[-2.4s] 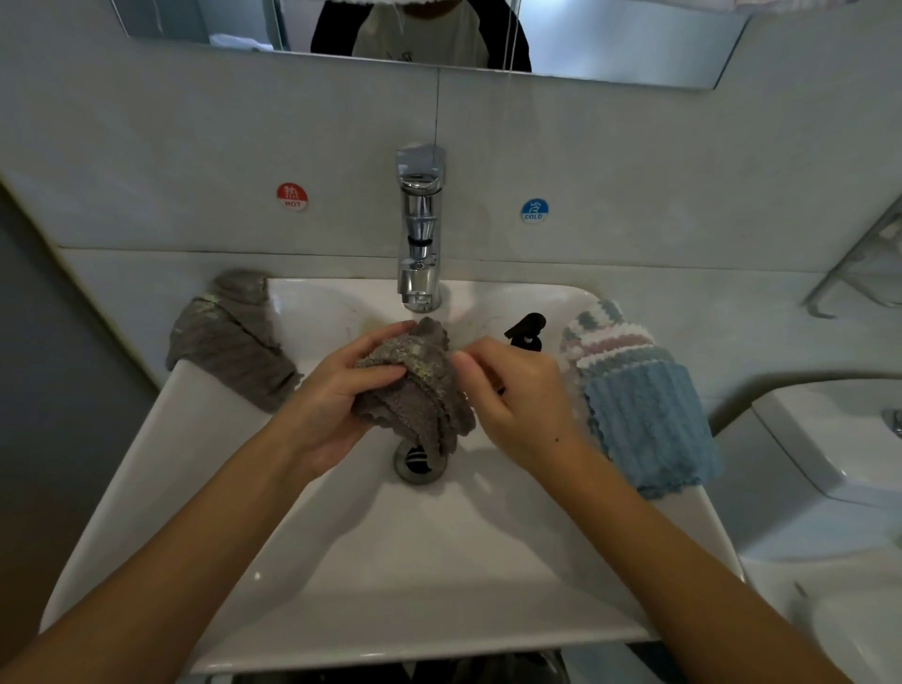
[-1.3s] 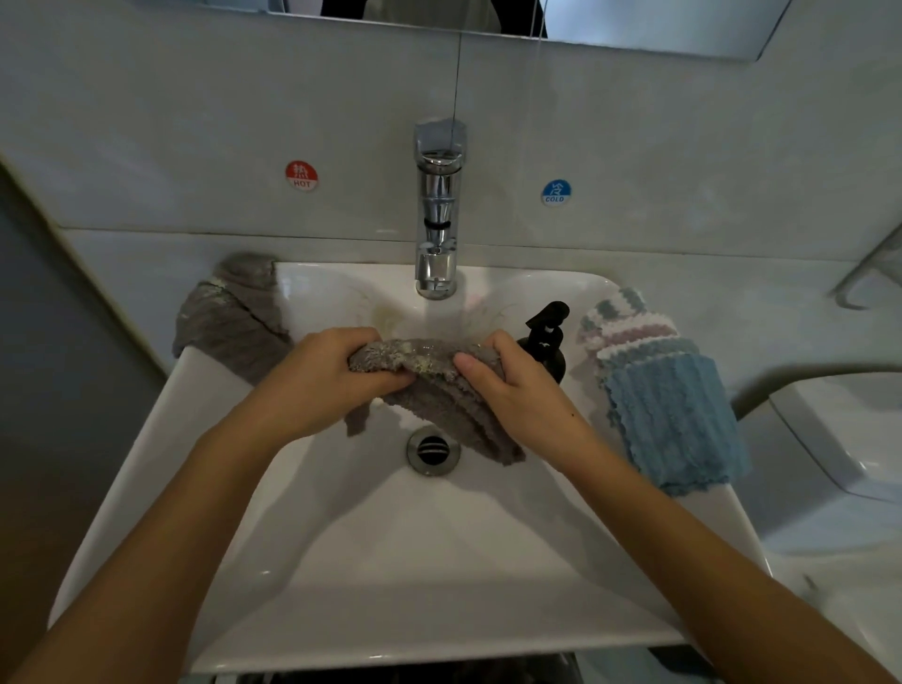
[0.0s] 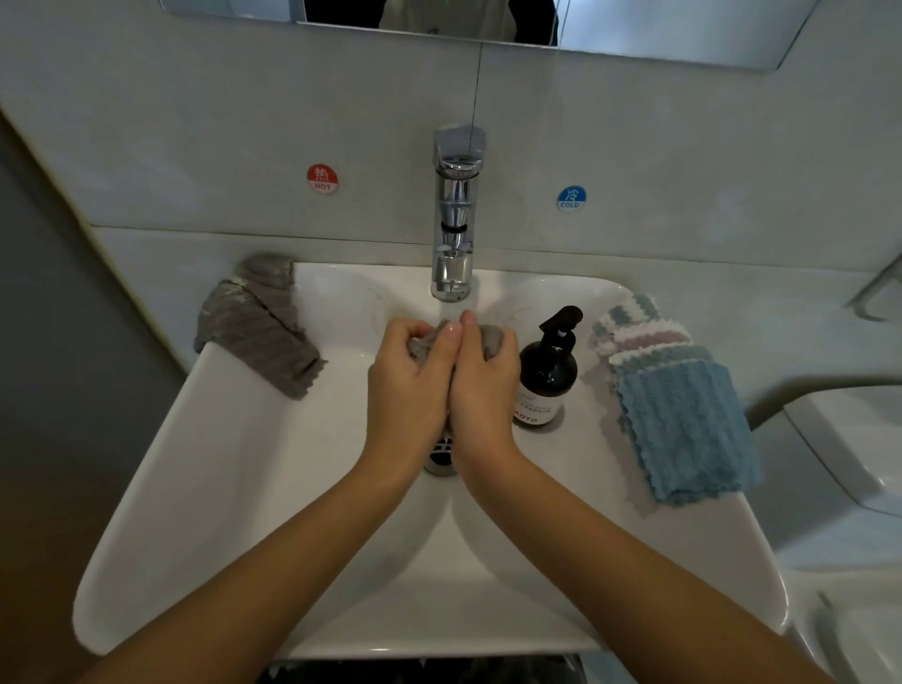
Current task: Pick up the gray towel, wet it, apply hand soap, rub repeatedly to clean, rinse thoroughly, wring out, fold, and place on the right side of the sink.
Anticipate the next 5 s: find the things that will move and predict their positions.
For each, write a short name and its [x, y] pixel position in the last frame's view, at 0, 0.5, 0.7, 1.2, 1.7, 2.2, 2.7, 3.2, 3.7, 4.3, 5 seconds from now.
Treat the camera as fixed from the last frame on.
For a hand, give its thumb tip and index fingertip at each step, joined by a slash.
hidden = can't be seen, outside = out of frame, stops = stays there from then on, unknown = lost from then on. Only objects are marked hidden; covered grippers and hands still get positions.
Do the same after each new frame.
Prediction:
gray towel: [451, 355] [456, 355] [432, 359] [452, 347] [452, 356] [445, 359] [427, 371] [416, 356] [439, 364] [432, 353] [462, 356]
left hand: [450, 318]/[442, 331] [449, 321]/[448, 343] [423, 318]/[422, 340] [447, 326]/[446, 351] [452, 328]/[453, 352] [437, 320]/[434, 342] [416, 324]/[412, 346] [385, 291]/[413, 337] [428, 333]/[415, 333] [424, 312]/[423, 295] [463, 345]/[468, 315]
right hand: [464, 310]/[458, 338] [469, 316]/[454, 341] [442, 325]/[431, 349] [464, 308]/[454, 333] [460, 319]/[446, 338] [448, 330]/[444, 355] [427, 340]/[437, 368] [445, 325]/[446, 337] [468, 363]/[463, 312] [436, 339]/[422, 321] [464, 314]/[439, 328]

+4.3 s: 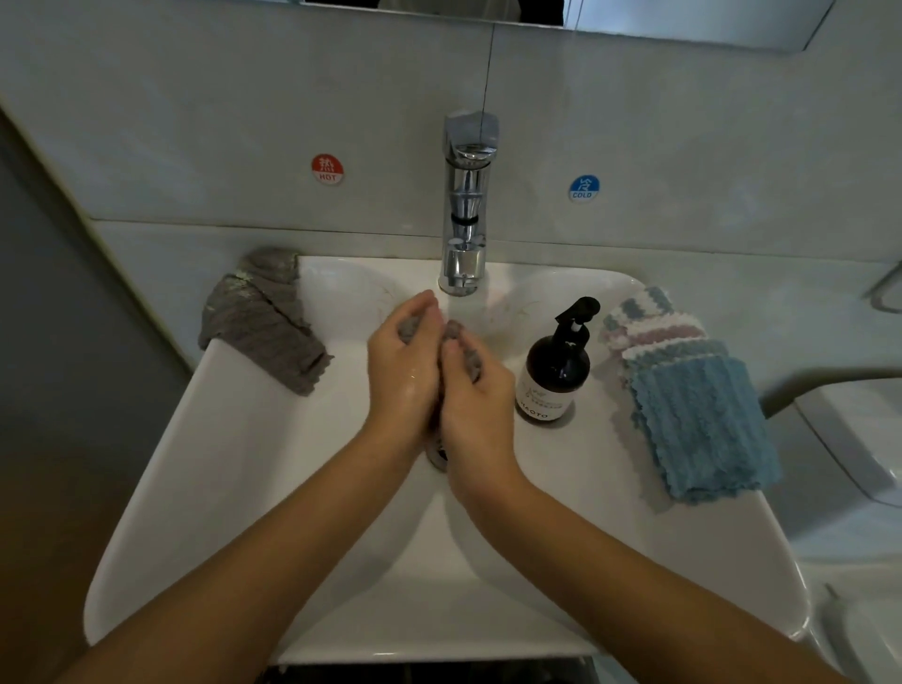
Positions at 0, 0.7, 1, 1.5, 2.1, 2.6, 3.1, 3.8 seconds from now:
gray towel: [443, 350] [474, 352] [466, 351] [463, 345] [462, 357] [464, 363] [465, 349] [462, 341]
left hand: [435, 307]/[433, 290] [475, 341]/[479, 311] [462, 332]/[484, 325] [458, 325]/[479, 309] [448, 294]/[479, 303] [449, 292]/[457, 288] [466, 305]/[487, 310] [456, 313]/[483, 301]
right hand: [447, 335]/[433, 317] [475, 309]/[449, 323] [466, 318]/[439, 331] [467, 308]/[435, 318] [462, 328]/[430, 337] [466, 330]/[437, 337] [459, 313]/[434, 320] [456, 302]/[428, 310]

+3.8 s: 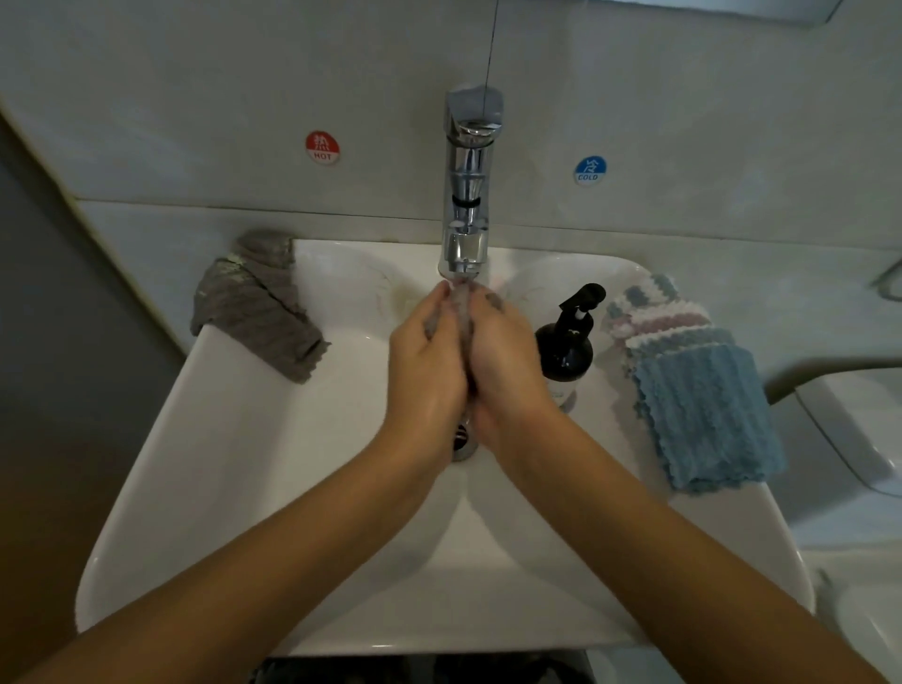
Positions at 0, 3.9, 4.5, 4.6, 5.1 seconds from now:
gray towel: [464, 329] [462, 342] [472, 358] [465, 352] [463, 359]
left hand: [458, 299]/[487, 287] [467, 299]/[501, 322] [451, 300]/[465, 272] [431, 290]/[433, 252] [432, 282]/[447, 239]
right hand: [458, 288]/[429, 296] [468, 330]/[439, 338] [464, 312]/[436, 311] [467, 301]/[430, 303] [459, 308]/[420, 326]

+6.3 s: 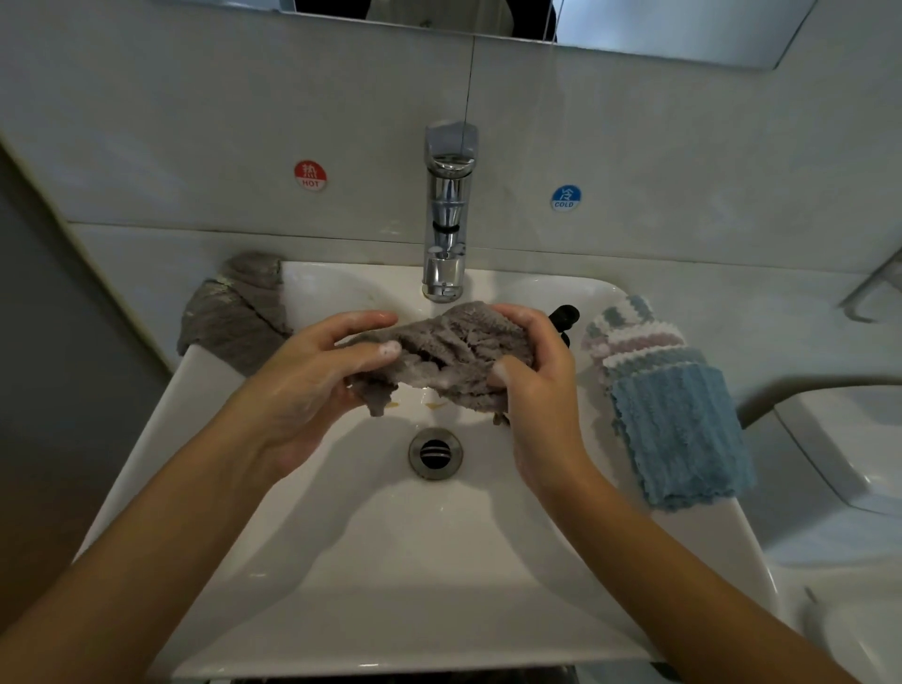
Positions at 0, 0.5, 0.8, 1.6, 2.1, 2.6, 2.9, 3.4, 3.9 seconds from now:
gray towel: [448, 353] [450, 360] [444, 363] [448, 367] [455, 351] [449, 358] [437, 353] [432, 348] [425, 357]
left hand: [400, 354]/[406, 323] [466, 314]/[465, 347] [451, 305]/[452, 321] [428, 306]/[399, 275] [479, 334]/[446, 291] [439, 329]/[458, 289] [445, 349]/[449, 319] [432, 336]/[441, 320] [428, 339]/[440, 322]
right hand: [493, 375]/[477, 315] [473, 280]/[459, 309] [440, 317]/[422, 335] [468, 303]/[478, 324] [462, 313]/[473, 323] [449, 294]/[448, 312] [453, 308]/[443, 290] [436, 331]/[404, 331] [432, 343]/[393, 352]

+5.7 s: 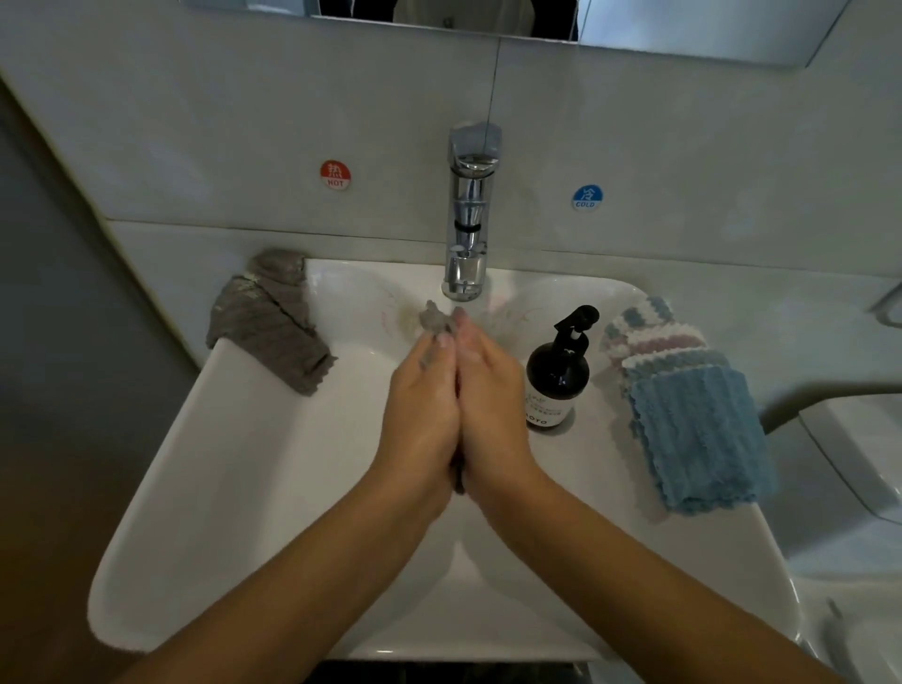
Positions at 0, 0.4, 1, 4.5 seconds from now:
gray towel: [445, 353] [439, 381] [437, 372] [456, 362]
left hand: [456, 327]/[478, 335] [452, 304]/[486, 317] [435, 312]/[438, 276] [422, 311]/[447, 310]
right hand: [459, 332]/[425, 319] [451, 330]/[389, 345] [443, 339]/[401, 348] [483, 330]/[456, 322]

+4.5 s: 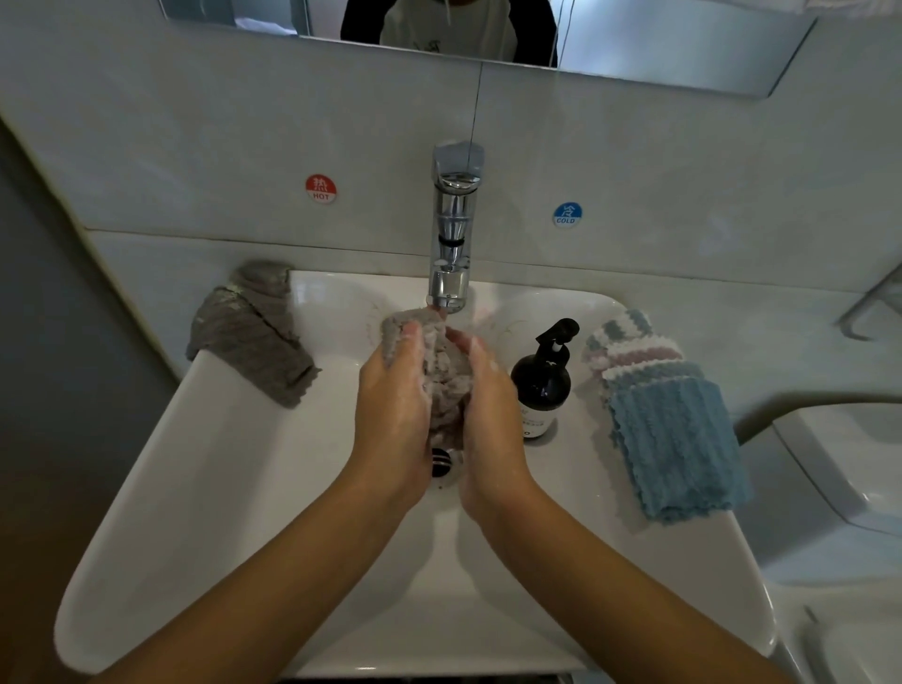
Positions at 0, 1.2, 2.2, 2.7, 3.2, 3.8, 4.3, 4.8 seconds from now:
gray towel: [440, 374] [439, 363] [439, 361] [443, 354] [456, 360] [459, 355] [468, 359] [466, 389]
left hand: [406, 323]/[431, 322] [416, 332]/[428, 302] [450, 337]/[464, 331] [443, 348]/[458, 321] [449, 356]/[462, 332] [451, 353]/[472, 338] [453, 371]/[456, 320] [463, 368]/[445, 321]
right hand: [467, 342]/[439, 334] [449, 337]/[445, 311] [431, 360]/[409, 361] [434, 333]/[408, 321] [443, 353]/[428, 346] [450, 352]/[429, 353] [463, 345]/[440, 346] [452, 352]/[459, 341]

